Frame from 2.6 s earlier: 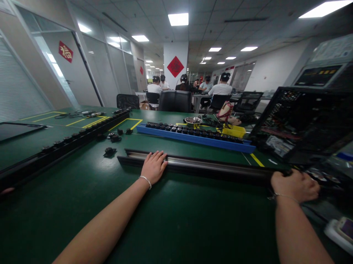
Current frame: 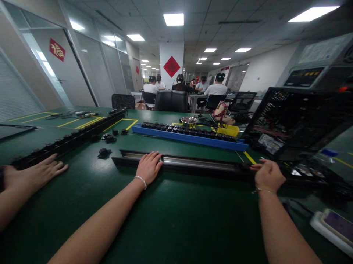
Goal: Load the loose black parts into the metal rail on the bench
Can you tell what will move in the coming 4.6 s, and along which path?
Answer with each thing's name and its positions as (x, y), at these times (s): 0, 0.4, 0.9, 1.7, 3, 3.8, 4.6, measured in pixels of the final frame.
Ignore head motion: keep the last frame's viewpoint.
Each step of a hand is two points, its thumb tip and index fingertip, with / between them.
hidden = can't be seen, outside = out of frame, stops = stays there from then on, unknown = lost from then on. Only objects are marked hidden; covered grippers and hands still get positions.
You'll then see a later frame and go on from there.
black plastic socket module: (245, 167) (239, 166) (231, 166) (214, 164) (197, 162) (189, 161) (185, 162)
right hand: (266, 164)/(259, 161) (258, 161)/(251, 160) (248, 158)/(241, 160) (227, 156)/(222, 161) (207, 162)/(202, 165) (197, 168)/(191, 168) (191, 171)/(187, 172)

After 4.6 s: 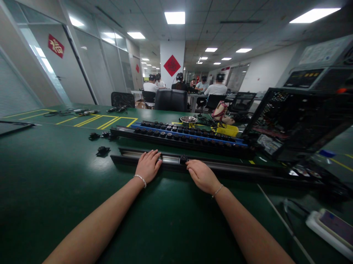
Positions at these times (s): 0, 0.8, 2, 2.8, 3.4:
black plastic socket module: (184, 161) (182, 157) (167, 158) (158, 156) (152, 155)
left hand: (161, 160)/(162, 153) (182, 162)/(184, 152) (165, 160)/(167, 149) (156, 158)/(158, 148) (149, 157)/(152, 147)

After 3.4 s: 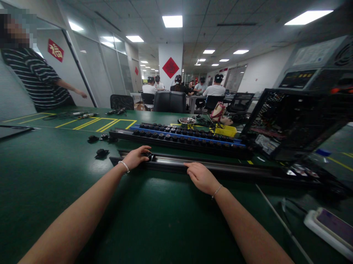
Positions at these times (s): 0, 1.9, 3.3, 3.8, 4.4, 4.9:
black plastic socket module: (151, 157) hidden hidden hidden (109, 155) (109, 155)
right hand: (190, 172)/(187, 176) (190, 172)/(188, 176) (191, 171)/(187, 169) (200, 164)/(195, 162) (267, 169)/(283, 166) (270, 169)/(281, 165)

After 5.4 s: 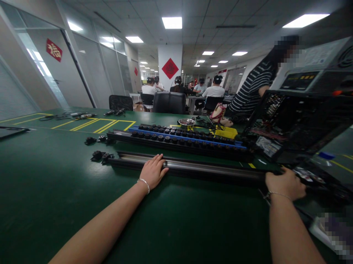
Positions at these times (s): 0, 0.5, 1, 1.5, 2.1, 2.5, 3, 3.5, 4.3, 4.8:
black plastic socket module: (279, 172) (275, 172) (270, 172) (264, 170) (258, 169) (253, 168) (247, 167) (243, 168) (239, 169) (230, 168)
right hand: (270, 170)/(282, 169) (265, 170)/(277, 169) (260, 169)/(270, 169) (255, 169)/(262, 168) (250, 169)/(254, 167) (246, 168)/(251, 167) (240, 167)/(244, 166) (237, 168)/(241, 168) (235, 172)/(235, 167) (228, 171)/(228, 166)

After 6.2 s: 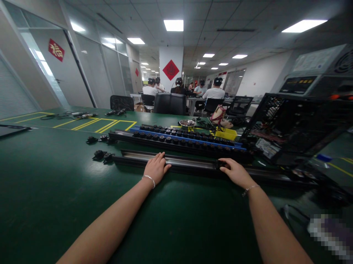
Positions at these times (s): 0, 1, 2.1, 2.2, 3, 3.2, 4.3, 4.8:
black plastic socket module: (222, 165) (207, 163) (200, 163) (199, 163) (198, 164) (196, 163) (190, 162) (187, 162)
left hand: (169, 165)/(166, 164) (170, 165)/(166, 164) (170, 165)/(166, 164) (169, 165)/(166, 164) (170, 165)/(166, 164) (170, 165)/(166, 164) (169, 165)/(168, 159) (176, 172)/(177, 160)
right hand: (221, 167)/(218, 161) (208, 166)/(205, 159) (204, 166)/(204, 163) (203, 166)/(203, 163) (202, 166)/(201, 162) (201, 167)/(199, 162) (194, 170)/(193, 161) (191, 172)/(191, 161)

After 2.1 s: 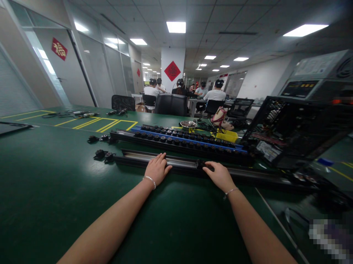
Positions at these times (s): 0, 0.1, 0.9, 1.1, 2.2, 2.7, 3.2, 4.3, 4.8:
black plastic socket module: (201, 165) (200, 165) (199, 166) (197, 165) (191, 164) (188, 163) (185, 163) (182, 164) (176, 162)
left hand: (171, 166)/(167, 165) (170, 166)/(167, 165) (171, 166)/(167, 165) (171, 166)/(167, 165) (170, 166)/(169, 160) (177, 173)/(179, 161) (184, 179)/(186, 164) (189, 177)/(188, 163) (184, 171)/(181, 162)
right hand: (205, 167)/(204, 165) (204, 167)/(204, 165) (203, 168)/(202, 164) (202, 168)/(200, 164) (195, 172)/(194, 163) (192, 173)/(192, 163) (190, 174)/(190, 162) (192, 175)/(190, 167) (193, 175)/(191, 168)

